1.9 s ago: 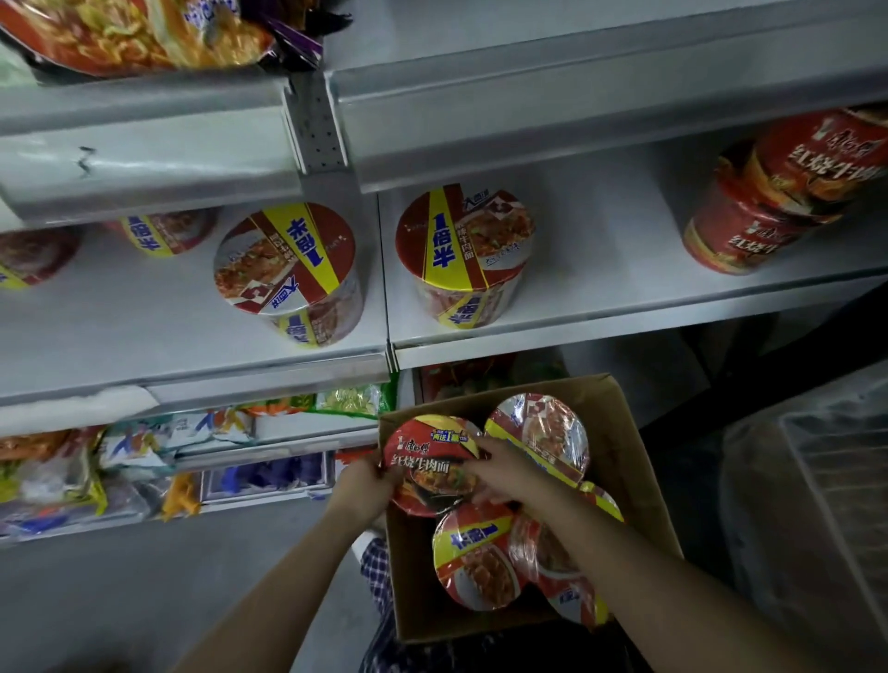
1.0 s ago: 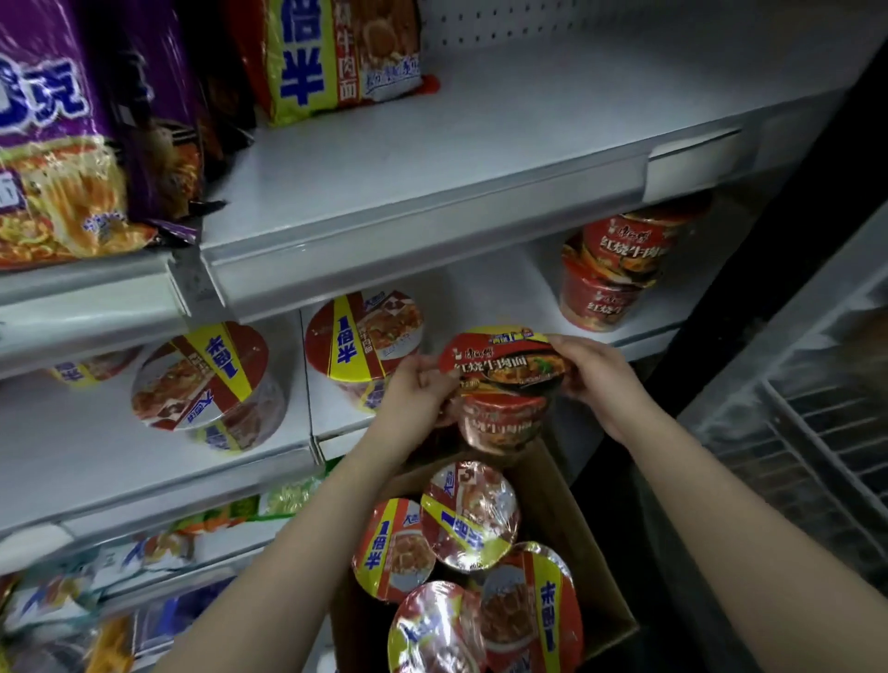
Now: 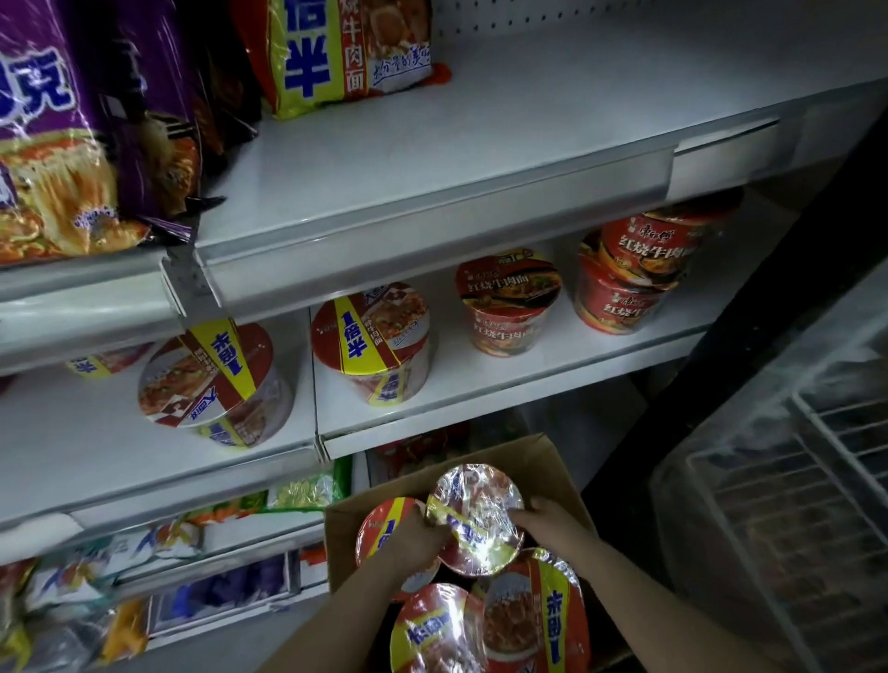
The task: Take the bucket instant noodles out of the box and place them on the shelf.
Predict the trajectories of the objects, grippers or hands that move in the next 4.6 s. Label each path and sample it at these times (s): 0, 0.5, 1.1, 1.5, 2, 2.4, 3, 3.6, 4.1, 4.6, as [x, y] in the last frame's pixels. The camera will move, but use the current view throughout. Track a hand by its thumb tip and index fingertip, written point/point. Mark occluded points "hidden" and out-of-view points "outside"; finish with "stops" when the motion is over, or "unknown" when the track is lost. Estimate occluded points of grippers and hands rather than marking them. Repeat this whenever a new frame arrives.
red noodle bucket with yellow stripe: [476, 519] [466, 492] [452, 471] [375, 377] [355, 336] [354, 333] [364, 331] [361, 333] [367, 332] [361, 324]
left hand: [457, 530]/[440, 527] [411, 484]/[417, 495] [408, 481]/[393, 435] [279, 378]/[271, 342] [277, 299]/[273, 273] [367, 377]/[302, 325] [375, 376]/[301, 307] [344, 356]/[312, 298] [355, 366]/[325, 304] [340, 444]/[311, 413]
right hand: [507, 511]/[510, 523] [518, 481]/[525, 509] [503, 421]/[499, 432] [468, 341]/[445, 331] [424, 345]/[417, 277] [407, 353]/[400, 285] [434, 325]/[448, 270] [403, 362]/[410, 305] [387, 355]/[409, 311] [481, 422]/[488, 378]

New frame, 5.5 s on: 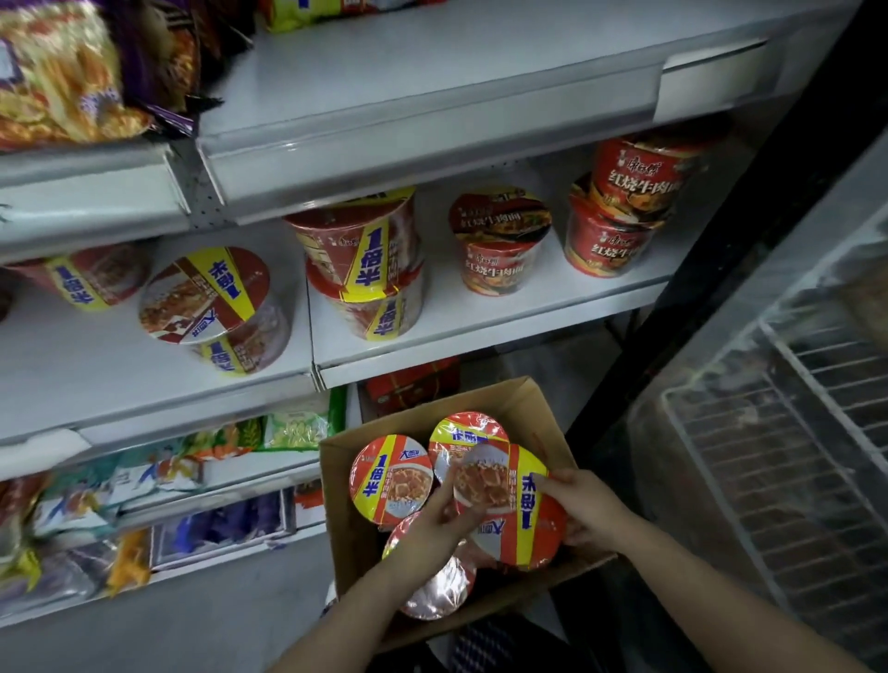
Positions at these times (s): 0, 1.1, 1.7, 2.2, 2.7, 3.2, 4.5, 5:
red noodle bucket with yellow stripe: [508, 504] [83, 454] [12, 343] [105, 307] [134, 293] [170, 285] [192, 274] [192, 274]
left hand: [485, 501]/[460, 456] [96, 369]/[162, 379] outside/[48, 274] [162, 351]/[96, 250] [194, 349]/[130, 262] [205, 347]/[172, 264] [413, 560]/[397, 533] [411, 549]/[409, 544]
right hand: [530, 470]/[534, 483] [280, 394]/[290, 377] [134, 397]/[181, 317] [189, 376]/[222, 272] [212, 358]/[234, 256] [229, 367]/[265, 288] [457, 561]/[460, 555] [444, 538]/[457, 536]

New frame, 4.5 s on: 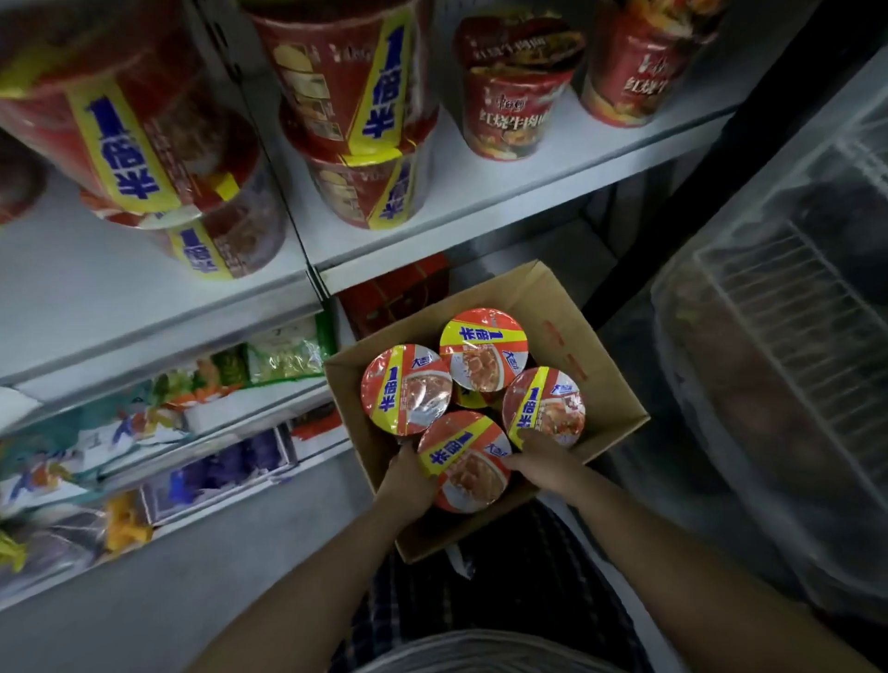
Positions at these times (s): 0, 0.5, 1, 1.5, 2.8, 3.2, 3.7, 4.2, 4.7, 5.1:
red noodle bucket with yellow stripe: [465, 461] [471, 456] [437, 409] [206, 475] outside outside outside outside outside outside
left hand: [455, 462]/[427, 441] [449, 453]/[444, 449] [396, 432]/[388, 403] [165, 548]/[177, 510] outside outside outside outside [254, 386]/[228, 385] [415, 409]/[376, 383]
right hand: [500, 455]/[499, 449] [481, 437]/[489, 433] [466, 362]/[469, 369] [279, 401]/[274, 405] outside outside outside/[9, 273] outside/[1, 284] [353, 463]/[379, 436] [510, 507]/[507, 498]

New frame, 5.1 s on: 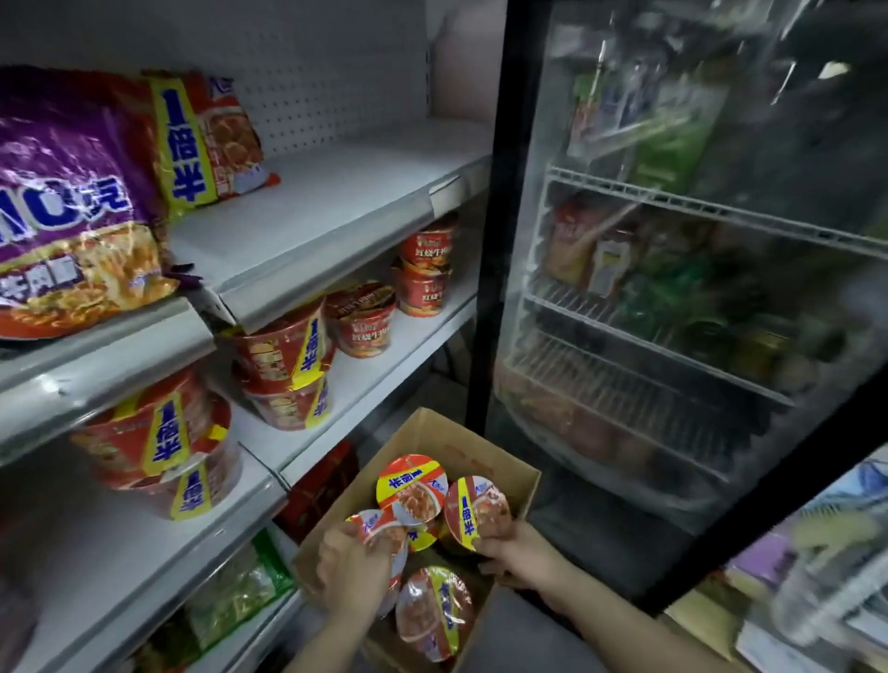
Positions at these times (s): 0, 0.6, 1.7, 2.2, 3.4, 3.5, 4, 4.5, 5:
red noodle bucket with yellow stripe: [379, 547] [379, 547] [420, 518] [493, 521] outside outside outside outside outside
left hand: [390, 530]/[352, 532] [402, 481]/[388, 484] [411, 489]/[412, 479] [481, 490]/[469, 499] outside outside outside outside outside
right hand: [481, 549]/[477, 545] [461, 488]/[464, 488] [454, 506]/[455, 531] [543, 485]/[547, 522] outside outside outside outside outside

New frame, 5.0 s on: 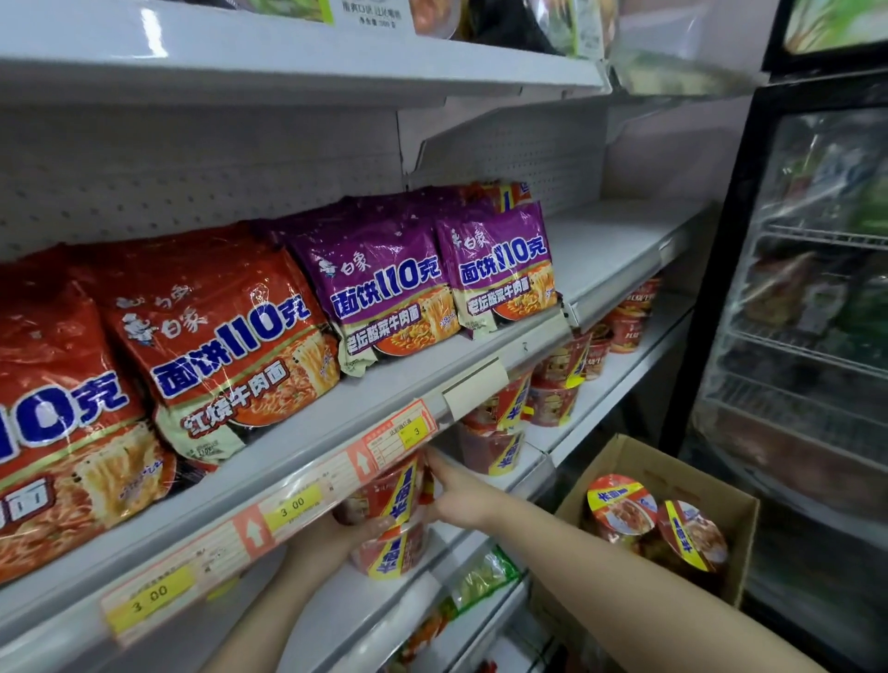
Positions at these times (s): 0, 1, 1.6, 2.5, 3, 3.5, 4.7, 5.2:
red noodle bucket with yellow stripe: [620, 505] [620, 505] [620, 505] [617, 513] [629, 488] [677, 457] outside outside
left hand: [395, 523]/[370, 479] [501, 587]/[477, 560] [654, 595]/[643, 581] [595, 537]/[583, 534] [615, 502]/[612, 499] [644, 456]/[651, 466] outside outside
right hand: [412, 520]/[414, 439] [572, 557]/[573, 522] [737, 590]/[739, 584] [632, 483]/[638, 484] [648, 474]/[651, 484] [699, 440]/[684, 428] [479, 632]/[446, 639] outside

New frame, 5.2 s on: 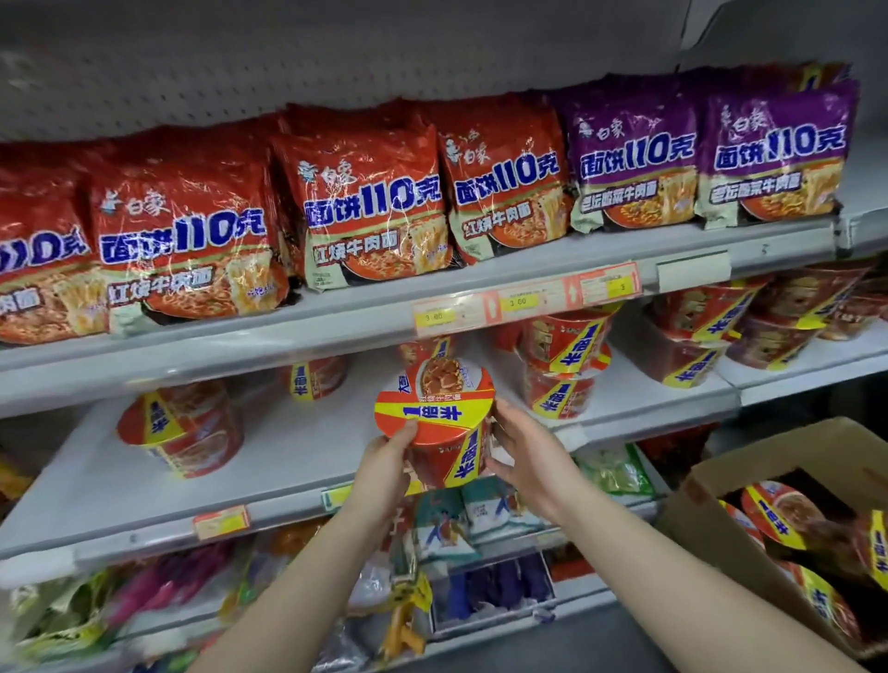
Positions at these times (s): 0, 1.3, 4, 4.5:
red noodle bucket with yellow stripe: [437, 420] [439, 388] hidden hidden
red noodle bucket with yellow stripe: [821, 599] [821, 599] [801, 590] [824, 583]
left hand: [414, 422]/[417, 427] [409, 380]/[410, 387] [784, 573]/[769, 582] [786, 560]/[774, 570]
right hand: [491, 403]/[471, 397] [500, 453]/[501, 455] [789, 567]/[804, 593] [818, 556]/[824, 579]

